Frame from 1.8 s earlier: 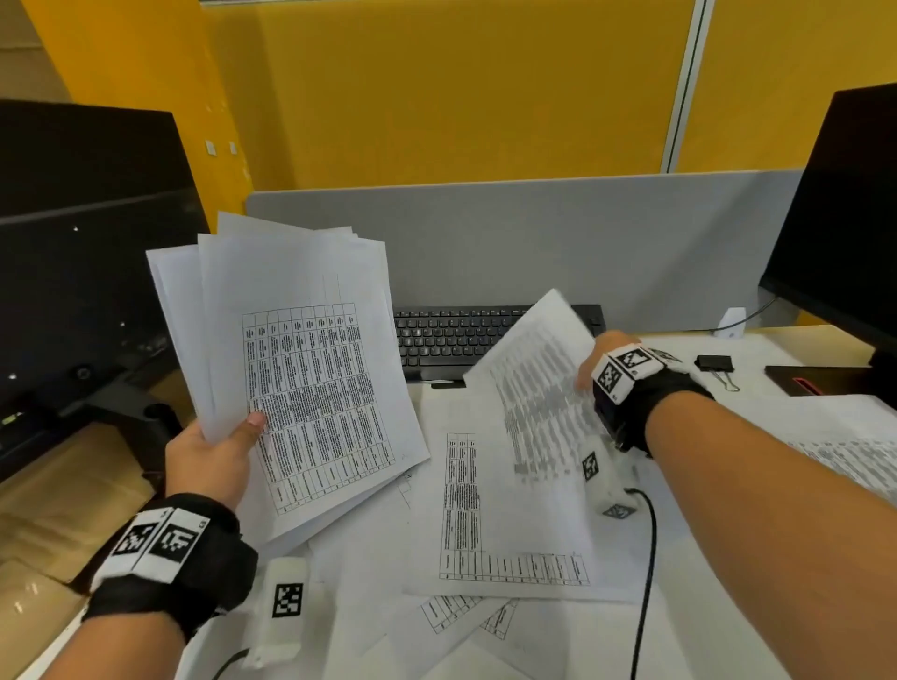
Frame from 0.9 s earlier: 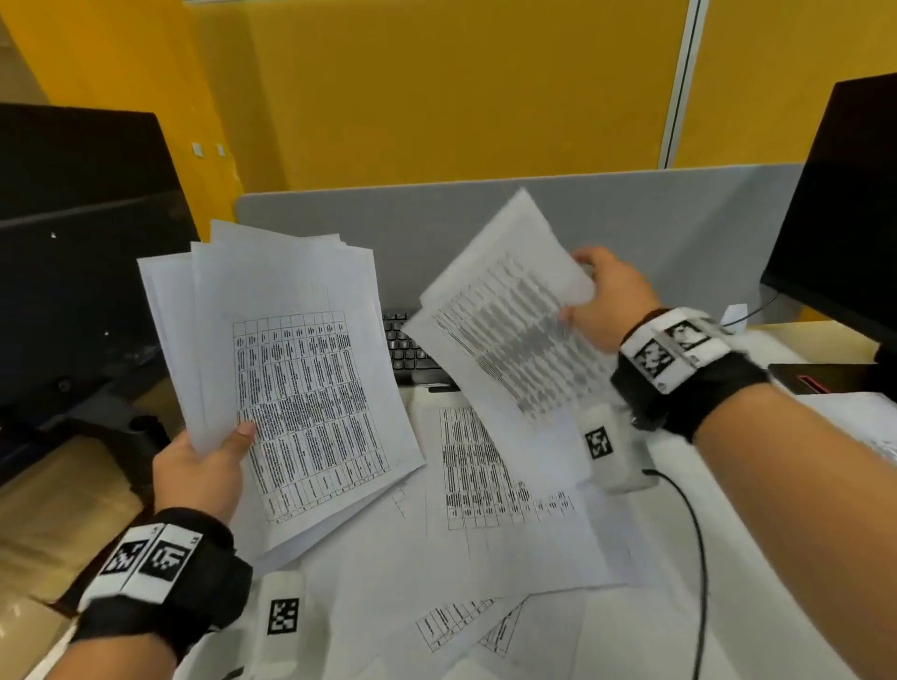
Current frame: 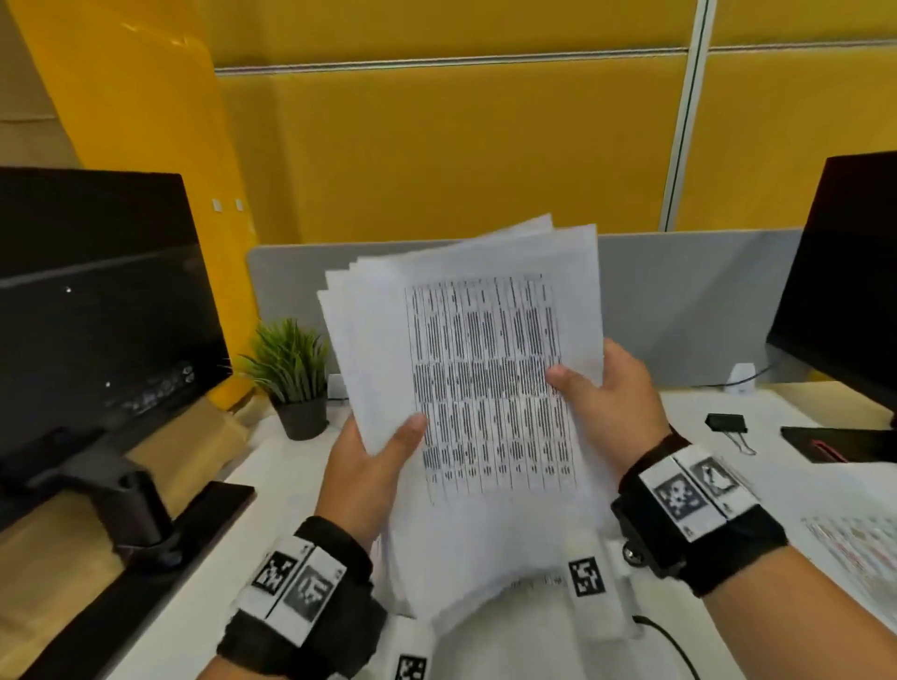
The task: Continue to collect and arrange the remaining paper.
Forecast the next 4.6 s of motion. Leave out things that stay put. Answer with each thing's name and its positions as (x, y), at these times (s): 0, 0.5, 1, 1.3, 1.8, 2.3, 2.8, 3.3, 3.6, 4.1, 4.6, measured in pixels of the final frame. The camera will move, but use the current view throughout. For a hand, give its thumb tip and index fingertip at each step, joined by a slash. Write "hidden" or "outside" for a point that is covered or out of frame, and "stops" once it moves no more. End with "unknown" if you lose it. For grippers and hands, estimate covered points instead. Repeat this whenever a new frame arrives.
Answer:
stack of printed papers: (469, 407) (506, 440) (506, 458) (508, 432) (500, 476) (509, 407) (491, 435) (441, 448) (287, 450) (216, 452) (173, 451)
printed paper sheet: (512, 624) (512, 624) (512, 624) (512, 624) (512, 624) (512, 624) (512, 624) (512, 624) (487, 567) (504, 519) (443, 583)
left hand: (414, 403)/(410, 382) (430, 415)/(419, 389) (428, 424)/(387, 389) (443, 374)/(436, 349) (404, 481)/(393, 450) (401, 371)/(302, 307) (440, 455)/(429, 440) (390, 465)/(381, 448) (255, 473)/(237, 462) (184, 478)/(164, 466) (137, 480)/(112, 470)
right hand: (549, 363)/(551, 343) (575, 428)/(586, 390) (593, 435)/(591, 406) (573, 372)/(565, 333) (610, 482)/(612, 447) (573, 371)/(569, 349) (540, 451)/(544, 430) (527, 500)/(517, 462) (522, 549)/(575, 504) (589, 500)/(595, 493) (463, 507)/(455, 501)

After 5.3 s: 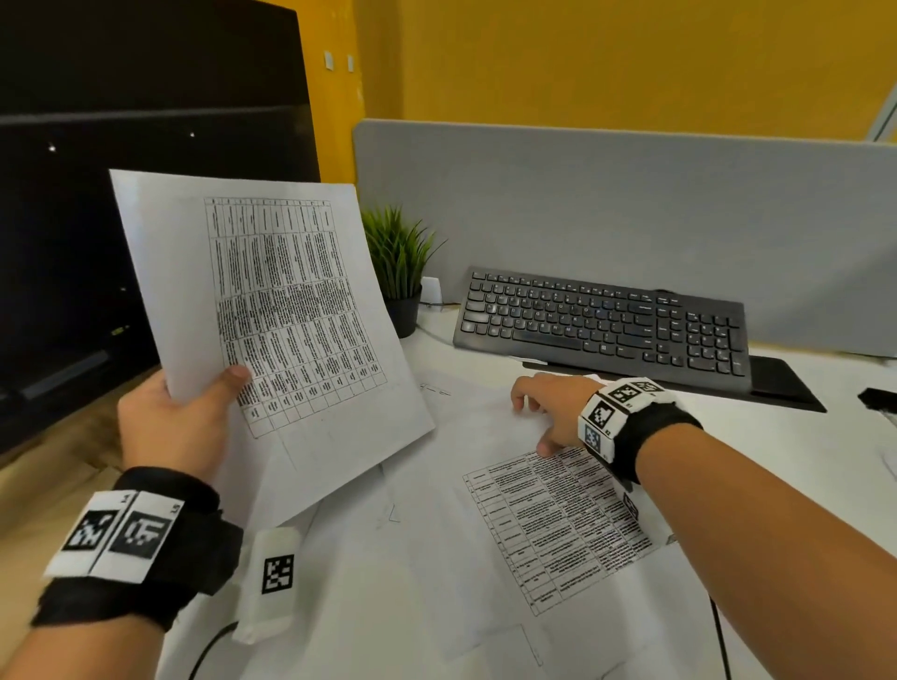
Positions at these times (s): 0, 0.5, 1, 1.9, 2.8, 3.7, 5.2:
stack of printed papers: (273, 336) (277, 346) (334, 335) (364, 387) (339, 376) (366, 376) (557, 394)
printed paper sheet: (554, 522) (566, 519) (553, 246) hidden hidden hidden hidden
printed paper sheet: hidden hidden (574, 517) (562, 481) (703, 445) (587, 504) (642, 394)
left hand: (245, 363)/(222, 344) (236, 370)/(216, 353) (312, 349)/(297, 328) (307, 395)/(298, 379) (291, 385)/(275, 372) (318, 378)/(308, 362) (528, 417)/(511, 384)
right hand: (539, 454)/(518, 409) (538, 453)/(524, 410) (640, 222)/(628, 213) (597, 468)/(637, 424) (757, 344)/(755, 361) (560, 426)/(529, 407) (614, 240)/(594, 208)

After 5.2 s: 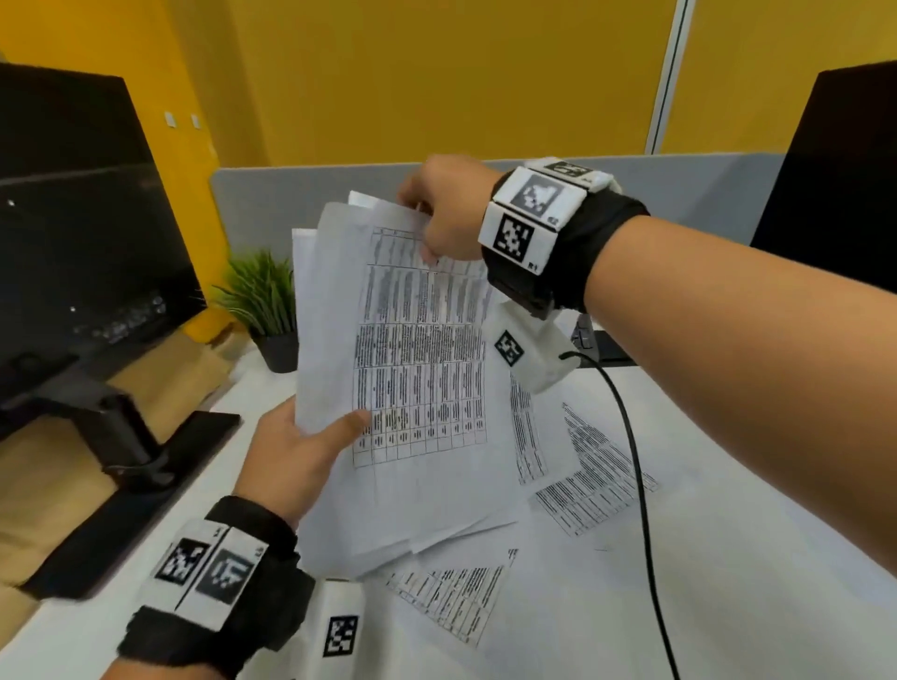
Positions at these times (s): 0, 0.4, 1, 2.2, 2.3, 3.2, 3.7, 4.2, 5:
stack of printed papers: (399, 386) (272, 371) (167, 390) (184, 403) (183, 404) (316, 425) (388, 483) (394, 338) (415, 375)
printed paper sheet: (418, 365) (265, 351) (153, 378) (169, 390) (168, 391) hidden hidden hidden hidden
printed paper sheet: (596, 477) (596, 477) (549, 448) (503, 498) (511, 497) (352, 395) (393, 478) (383, 323) hidden
left hand: (378, 409)/(359, 385) (250, 400)/(224, 388) (158, 422)/(130, 457) (163, 432)/(126, 423) (162, 433)/(124, 426) (287, 441)/(276, 413) (220, 416)/(277, 421) (322, 348)/(286, 322) (358, 335)/(280, 299)
right hand: (424, 253)/(408, 230) (475, 260)/(468, 227) (584, 418)/(605, 392) (528, 450)/(501, 379) (535, 442)/(510, 391) (444, 345)/(455, 359) (487, 433)/(490, 431) (473, 336)/(488, 283) (478, 345)/(501, 294)

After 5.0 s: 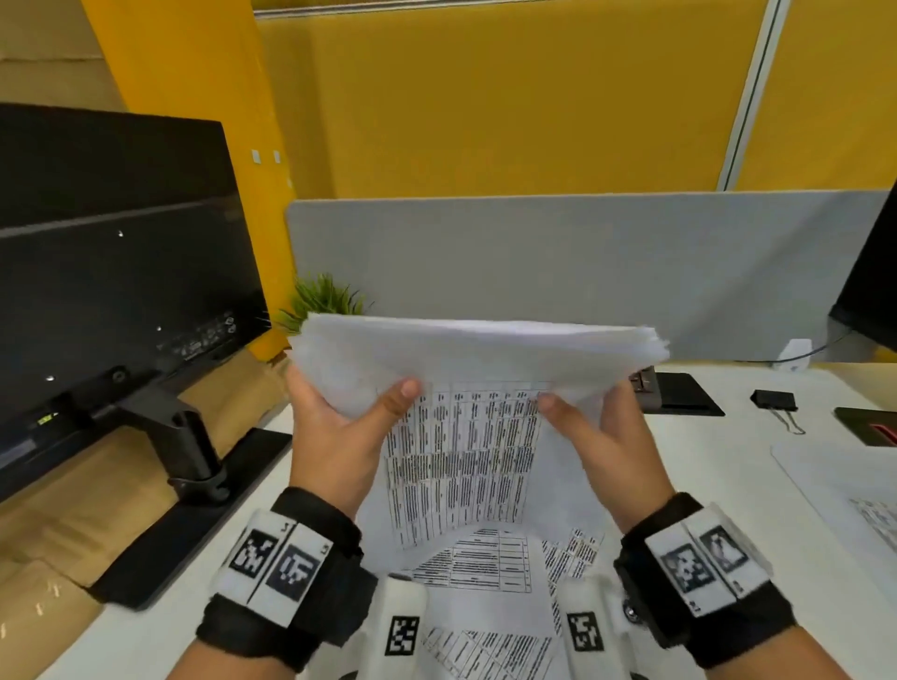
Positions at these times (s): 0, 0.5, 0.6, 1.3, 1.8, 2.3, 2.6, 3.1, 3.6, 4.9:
stack of printed papers: (474, 421) (473, 398) (468, 392) (490, 408) (507, 406) (509, 415) (510, 463) (507, 456) (514, 446) (500, 383)
left hand: (420, 377)/(345, 334) (405, 373)/(388, 345) (407, 369)/(381, 336) (406, 395)/(397, 376) (428, 408)/(411, 376) (388, 391)/(377, 383) (415, 454)/(373, 411) (396, 433)/(377, 402) (401, 429)/(395, 405) (432, 412)/(433, 407)
right hand: (541, 393)/(567, 340) (542, 406)/(553, 363) (548, 386)/(554, 352) (565, 431)/(569, 407) (590, 426)/(594, 399) (641, 367)/(726, 296) (625, 464)/(635, 429) (614, 462)/(616, 425) (626, 460)/(620, 413) (568, 427)/(571, 385)

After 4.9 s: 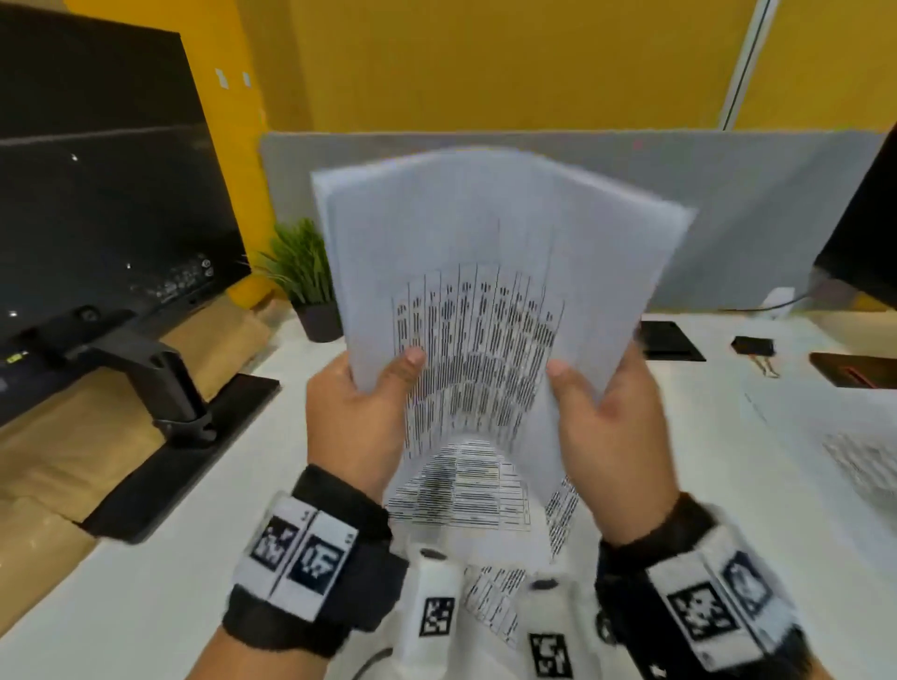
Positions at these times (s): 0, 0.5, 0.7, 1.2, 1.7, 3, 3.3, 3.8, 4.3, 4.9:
stack of printed papers: (488, 315) (324, 352) (277, 352) (269, 370) (217, 368) (387, 370) (264, 363) (237, 365) (222, 360) (206, 383)
printed paper sheet: (460, 502) (460, 502) (447, 495) (458, 477) (485, 500) (381, 349) (267, 352) (237, 354) (232, 350) (207, 368)
printed paper sheet: hidden hidden hidden hidden hidden (533, 479) (482, 480) (493, 477) (580, 416) (426, 450)
left hand: (419, 346)/(420, 339) (292, 376)/(276, 356) (255, 378)/(237, 363) (238, 398)/(218, 375) (194, 390)/(172, 369) (334, 389)/(324, 383) (212, 391)/(202, 381) (185, 406)/(183, 395) (188, 402)/(180, 409) (148, 417)/(148, 422)
right hand: (555, 359)/(560, 317) (512, 438)/(535, 406) (475, 465)/(519, 425) (544, 444)/(547, 403) (543, 436)/(533, 393) (448, 213)/(443, 184) (497, 440)/(534, 373) (537, 429)/(582, 404) (589, 351)/(584, 335) (414, 411)/(381, 402)

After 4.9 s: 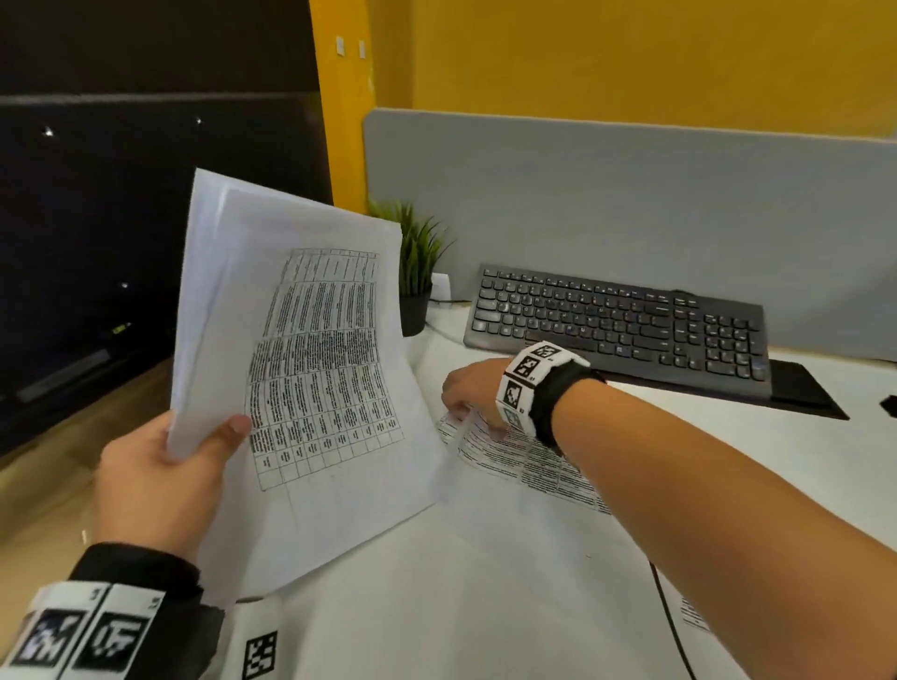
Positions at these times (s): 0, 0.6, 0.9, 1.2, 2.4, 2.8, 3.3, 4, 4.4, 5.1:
stack of printed papers: (301, 379) (299, 375) (302, 379) (313, 360) (461, 338) (617, 398) (669, 359) (641, 319) (637, 310) (670, 304)
printed paper sheet: (315, 372) (313, 367) (317, 367) (328, 353) hidden hidden hidden hidden hidden hidden
printed paper sheet: (533, 491) (549, 500) (583, 469) (713, 424) (736, 391) (830, 472) (869, 368) hidden hidden hidden
left hand: (243, 411)/(240, 415) (251, 409)/(235, 388) (250, 412)/(237, 392) (263, 396)/(254, 378) (423, 363)/(417, 370) (530, 361)/(552, 387) (566, 365)/(564, 337) (580, 317)/(561, 291) (602, 301)/(547, 263) (611, 306)/(496, 187)
right hand: (506, 433)/(468, 417) (512, 452)/(481, 410) (545, 407)/(539, 393) (691, 318)/(651, 308) (649, 250)/(634, 217) (691, 264)/(676, 233) (830, 332)/outside (718, 326)/(740, 295) (709, 330)/(735, 298) (779, 312)/(774, 308)

